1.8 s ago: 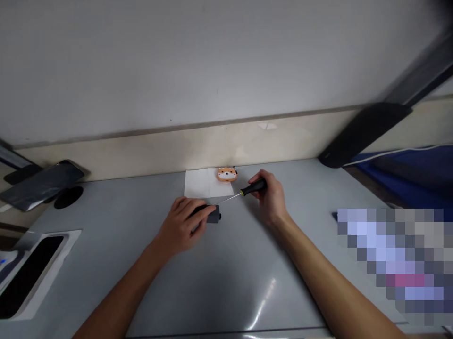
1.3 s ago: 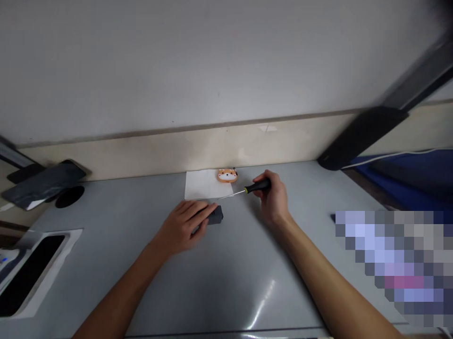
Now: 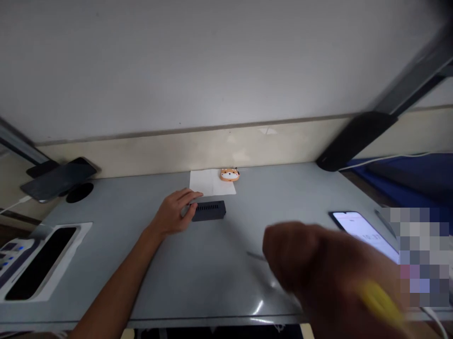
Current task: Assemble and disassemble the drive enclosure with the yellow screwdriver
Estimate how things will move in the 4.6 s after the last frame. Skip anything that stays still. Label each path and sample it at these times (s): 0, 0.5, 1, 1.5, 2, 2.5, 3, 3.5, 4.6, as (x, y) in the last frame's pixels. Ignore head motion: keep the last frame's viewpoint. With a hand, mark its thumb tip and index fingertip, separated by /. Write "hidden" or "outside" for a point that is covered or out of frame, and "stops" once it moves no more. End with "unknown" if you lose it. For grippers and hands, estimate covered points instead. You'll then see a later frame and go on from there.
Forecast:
black and yellow screwdriver: (340, 284) (285, 296) (236, 307) (260, 200) (262, 201) (261, 198) (259, 204) (247, 207) (249, 198)
drive enclosure base with green circuit board: (208, 212) (208, 212) (208, 212) (207, 211) (214, 212) (213, 210) (219, 218) stops
gray enclosure cover with red lettering: (208, 211) (208, 211) (208, 211) (207, 210) (214, 211) (213, 208) (219, 216) stops
left hand: (195, 205)/(203, 197) (193, 203)/(201, 195) (195, 204)/(202, 198) (205, 216)/(208, 206) (206, 213)/(209, 205) (206, 206)/(207, 197) (207, 207)/(207, 210) (211, 213)/(216, 202) (221, 227)/(222, 222)

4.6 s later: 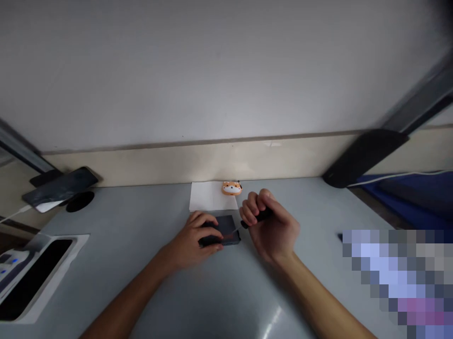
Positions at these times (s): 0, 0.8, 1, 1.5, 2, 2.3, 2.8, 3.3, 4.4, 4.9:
black and yellow screwdriver: (251, 220) (263, 210) (266, 209) (265, 210) (256, 215) (249, 221) (251, 219) (250, 220) (249, 220) (246, 224)
drive enclosure base with green circuit board: (220, 232) (219, 232) (219, 232) (225, 239) (205, 249) stops
gray enclosure cover with red lettering: (221, 230) (219, 230) (219, 230) (225, 237) (206, 248) stops
left hand: (222, 247)/(223, 241) (199, 199)/(200, 200) (199, 201)/(200, 201) (222, 245)/(226, 223) (212, 221)/(224, 225) stops
right hand: (263, 195)/(267, 211) (273, 187)/(277, 200) (275, 188)/(279, 200) (276, 188)/(282, 200) (260, 194)/(265, 207) (254, 198)/(258, 213) (255, 198)/(260, 213) (255, 197)/(260, 212) (256, 198)/(260, 214) (250, 201)/(254, 216)

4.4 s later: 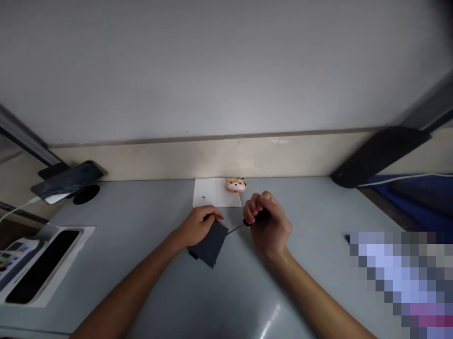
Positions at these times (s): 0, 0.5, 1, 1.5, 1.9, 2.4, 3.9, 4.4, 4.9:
black and yellow screwdriver: (254, 218) (251, 222) (241, 236) (239, 237) (239, 238) (240, 235) (271, 207) stops
drive enclosure base with green circuit board: (210, 244) (210, 244) (209, 245) (209, 245) (208, 244) (209, 244) (219, 249) stops
gray enclosure cover with red lettering: (210, 243) (211, 243) (209, 244) (210, 244) (209, 243) (209, 243) (220, 247) stops
left hand: (215, 216)/(224, 222) (215, 216)/(224, 221) (216, 215)/(224, 221) (216, 214)/(221, 223) (216, 215)/(221, 224) (220, 219)/(224, 223) (201, 198)/(202, 198) (200, 198)/(201, 197) (192, 201)/(198, 202)
right hand: (262, 196)/(265, 213) (255, 199)/(260, 214) (238, 213)/(244, 228) (234, 216)/(241, 232) (236, 217)/(242, 232) (237, 214)/(243, 229) (285, 188)/(292, 200) (287, 188)/(293, 198) (285, 186)/(292, 195)

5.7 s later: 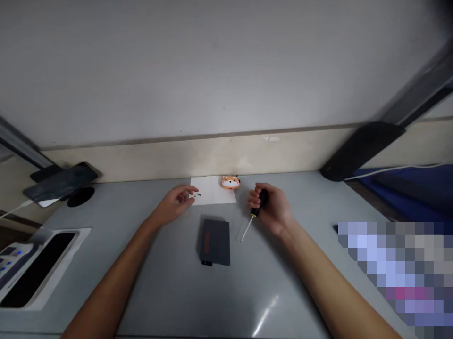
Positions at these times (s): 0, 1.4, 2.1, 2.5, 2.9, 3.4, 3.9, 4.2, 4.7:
black and yellow screwdriver: (256, 209) (240, 222) (281, 212) (276, 199) (257, 205) (257, 212) (250, 218) (255, 211) (261, 203)
drive enclosure base with green circuit board: (215, 243) (214, 228) (216, 227) (218, 226) (216, 228) (218, 236) stops
gray enclosure cover with red lettering: (216, 241) (215, 226) (256, 222) (258, 218) stops
left hand: (193, 199)/(198, 193) (208, 245)/(209, 217) (208, 241)/(209, 210) (209, 227)/(210, 210) (206, 228)/(218, 219) (211, 227)/(216, 219) (217, 234)/(219, 233) (209, 219)/(212, 218) (219, 192)/(221, 192)
right hand: (255, 186)/(263, 192) (224, 225)/(241, 241) (265, 219)/(278, 226) (275, 172)/(273, 190) (267, 182)/(259, 195) (280, 189)/(270, 203) (266, 194)/(258, 209) (267, 186)/(259, 201) (265, 184)/(267, 187)

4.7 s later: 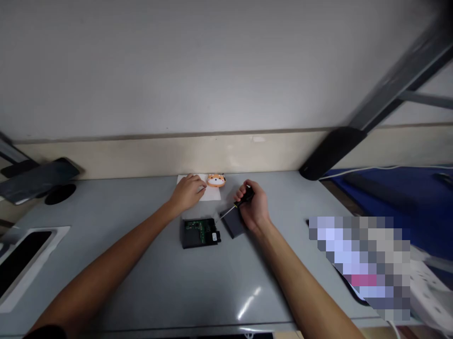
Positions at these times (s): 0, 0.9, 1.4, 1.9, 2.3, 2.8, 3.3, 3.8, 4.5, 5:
black and yellow screwdriver: (241, 200) (210, 206) (210, 209) stops
left hand: (205, 189)/(206, 190) (186, 219)/(192, 215) (186, 221)/(191, 222) stops
right hand: (245, 181)/(248, 185) (205, 207)/(210, 198) (203, 211)/(208, 201) (203, 211)/(208, 201) (204, 210)/(208, 199) (205, 211)/(210, 201) (205, 212)/(209, 202) (206, 209)/(212, 201) (203, 213)/(210, 204) (203, 212)/(209, 203)

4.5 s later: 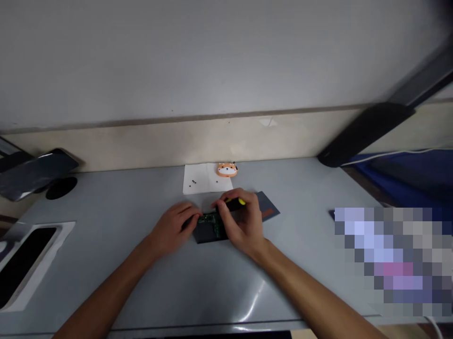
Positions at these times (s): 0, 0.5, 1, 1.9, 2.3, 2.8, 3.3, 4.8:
black and yellow screwdriver: (229, 206) (230, 204) (227, 204) (228, 203) (226, 203) (230, 200) (229, 200) (260, 180)
left hand: (198, 214)/(203, 216) (198, 214)/(203, 217) (197, 214)/(203, 216) (198, 214)/(203, 215) (198, 214)/(203, 217) (197, 213)/(203, 216) (198, 213)/(203, 217) (215, 181)/(215, 181)
right hand: (220, 206)/(228, 196) (219, 205)/(227, 195) (217, 205)/(224, 195) (217, 205)/(225, 195) (216, 206)/(223, 196) (220, 201)/(227, 191) (219, 202)/(226, 193) (257, 172)/(267, 169)

